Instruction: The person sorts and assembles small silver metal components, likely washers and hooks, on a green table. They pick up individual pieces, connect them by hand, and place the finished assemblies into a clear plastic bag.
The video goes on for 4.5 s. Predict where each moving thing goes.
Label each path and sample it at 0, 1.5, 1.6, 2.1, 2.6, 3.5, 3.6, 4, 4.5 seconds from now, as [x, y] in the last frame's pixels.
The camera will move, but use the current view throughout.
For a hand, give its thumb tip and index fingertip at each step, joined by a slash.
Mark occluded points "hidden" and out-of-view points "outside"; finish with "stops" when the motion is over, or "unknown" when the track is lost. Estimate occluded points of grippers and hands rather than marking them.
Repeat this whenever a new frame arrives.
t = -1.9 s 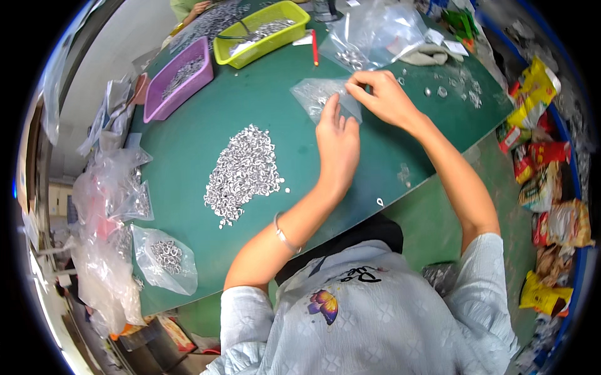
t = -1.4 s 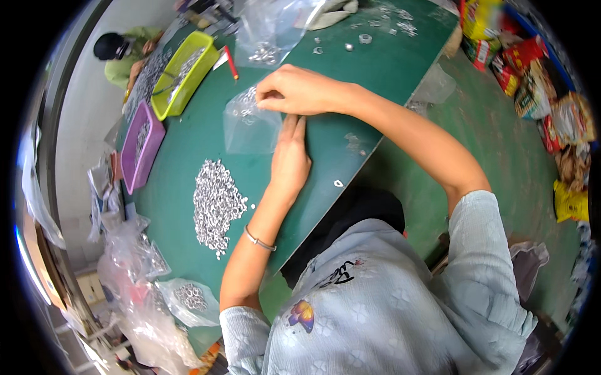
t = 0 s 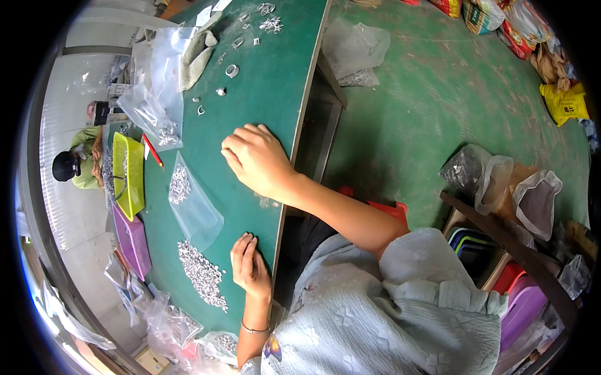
small clear plastic bag of silver parts: [193, 202] [193, 202] [190, 200] [178, 186] [227, 176] hidden hidden hidden [250, 159]
left hand: [253, 247]/[255, 240] [211, 227]/[190, 221] [203, 219]/[186, 212] [132, 174]/[135, 174] [166, 203]/[150, 184] [241, 177]/[224, 182] [242, 176]/[225, 182] [251, 181]/[233, 184] [265, 170]/[241, 154]
right hand: [227, 151]/[232, 152] [238, 131]/[242, 127] [236, 129]/[240, 125] [240, 120]/[242, 118] [399, 108]/[402, 105] [372, 99]/[374, 97] [372, 98]/[373, 96] [370, 105]/[371, 102] [370, 116]/[369, 112]

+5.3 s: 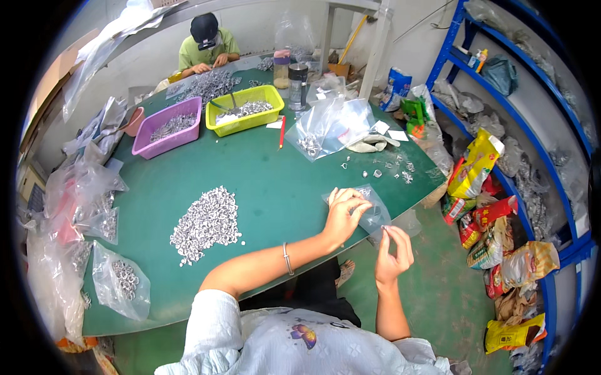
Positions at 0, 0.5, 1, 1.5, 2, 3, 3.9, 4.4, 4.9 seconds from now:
small clear plastic bag of silver parts: [368, 208] [375, 215] [363, 181] [318, 150] [252, 164] [137, 317] hidden hidden hidden
left hand: [368, 207]/[368, 205] [372, 203]/[372, 202] [360, 156]/[360, 164] [309, 150]/[305, 137] [233, 176]/[246, 177] [108, 344]/[119, 346] unknown
right hand: [384, 230]/[387, 226] [379, 221]/[379, 213] [362, 208]/[387, 179] [327, 143]/[329, 150] [273, 183]/[267, 183] [171, 272]/[186, 268] [205, 316]/[202, 316] [205, 324]/[203, 322] [208, 320]/[206, 318]

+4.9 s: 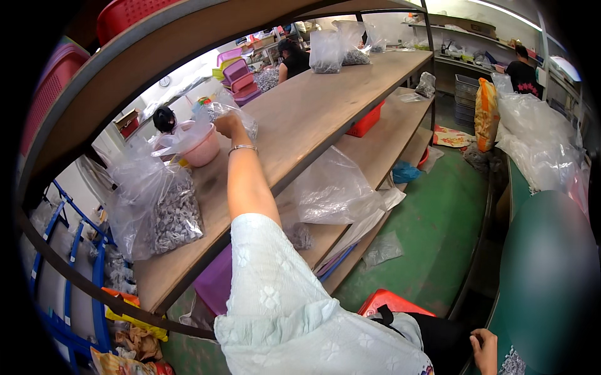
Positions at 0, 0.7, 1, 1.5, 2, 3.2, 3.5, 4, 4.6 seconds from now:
small clear plastic bag of silver parts: [225, 112] hidden hidden hidden [225, 112] [242, 114] [216, 127] [225, 125] [233, 126]
left hand: [229, 110]/[227, 117] [222, 104]/[208, 114] [259, 90]/[247, 94] [276, 88]/[269, 91] [227, 114]/[228, 119] [259, 121]/[251, 126] [228, 131]/[228, 134] [226, 138]/[228, 139] [280, 58]/[273, 55]
right hand: [474, 336]/[474, 333] [472, 348]/[475, 345] [469, 362]/[471, 360] outside outside outside outside outside outside

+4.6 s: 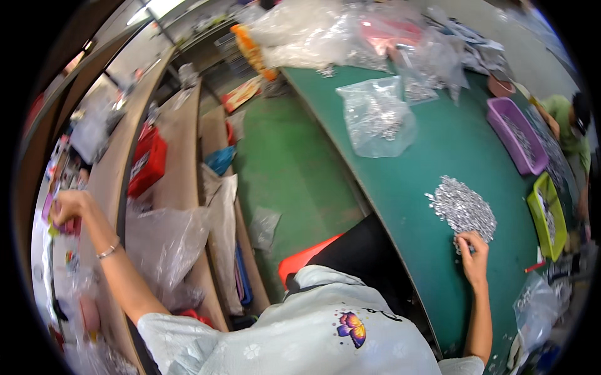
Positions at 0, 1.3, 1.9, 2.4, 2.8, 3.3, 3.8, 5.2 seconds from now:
pile of small silver metal parts: [464, 209] [467, 223] [465, 218] [463, 220] [459, 220] stops
small silver C-shaped piece: hidden hidden hidden hidden hidden [462, 264] [452, 265] [447, 262]
left hand: [61, 200]/[57, 203] [437, 195]/[461, 193] [444, 213]/[453, 210] [453, 218]/[460, 214] [442, 241]/[452, 237] [434, 257]/[445, 251] [430, 253]/[441, 249] [428, 270]/[444, 260]
right hand: [460, 240]/[459, 238] [478, 269]/[482, 256] [464, 256]/[470, 247] [473, 252]/[479, 248] [476, 240]/[482, 238] [463, 262]/[467, 259] [456, 269]/[463, 263] [446, 272]/[452, 264]

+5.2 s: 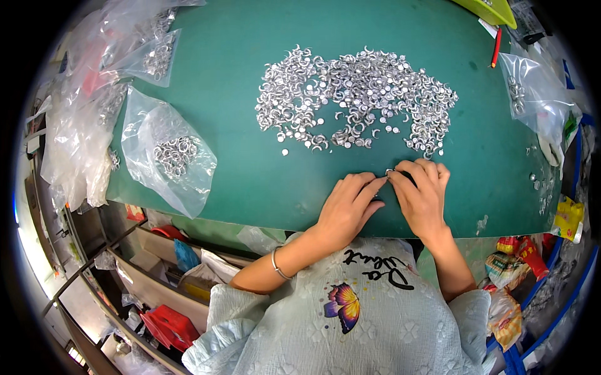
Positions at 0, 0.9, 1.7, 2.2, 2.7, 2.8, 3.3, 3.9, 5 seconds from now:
small silver C-shaped piece: hidden hidden [450, 174] [444, 178] [448, 181] [452, 184] [456, 182] [457, 179] [436, 189]
left hand: [378, 203]/[384, 180] [374, 202]/[377, 190] [398, 156]/[406, 142] [397, 151]/[402, 144] [399, 151]/[404, 146] [399, 152]/[404, 147] [398, 154]/[403, 150] [399, 156]/[404, 150] [427, 192]/[429, 186]
right hand: [399, 180]/[397, 171] [405, 179]/[408, 171] [454, 171]/[446, 163] [449, 179]/[445, 165] [450, 184]/[449, 170] [456, 184]/[455, 172] [466, 181]/[463, 172] [465, 178]/[462, 170] [437, 184]/[443, 181]

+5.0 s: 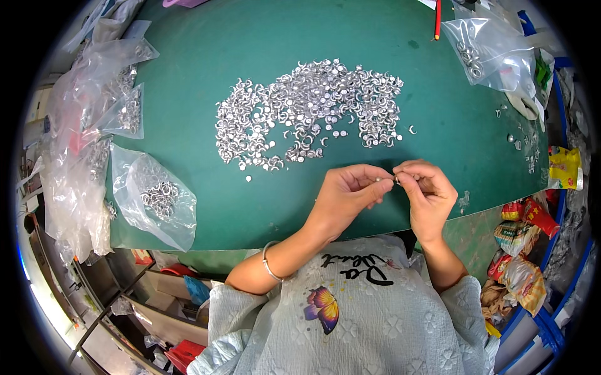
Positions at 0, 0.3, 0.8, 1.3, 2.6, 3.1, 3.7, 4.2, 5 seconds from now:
small silver C-shaped piece: [396, 180] [393, 180] [392, 185] [389, 185] [411, 165] hidden hidden hidden hidden
left hand: [387, 185]/[391, 179] [389, 187]/[393, 180] [390, 189]/[401, 182] [385, 188]/[396, 180] [397, 167]/[403, 162] outside [337, 170]/[352, 156] [334, 183]/[340, 173] [344, 193]/[353, 179]
right hand: [397, 175]/[401, 170] [395, 179]/[398, 170] [395, 188]/[398, 171] [387, 189]/[393, 176] [423, 172]/[423, 166] [411, 168]/[408, 163] [400, 157]/[399, 136] [398, 146]/[398, 133] [405, 140]/[412, 126]

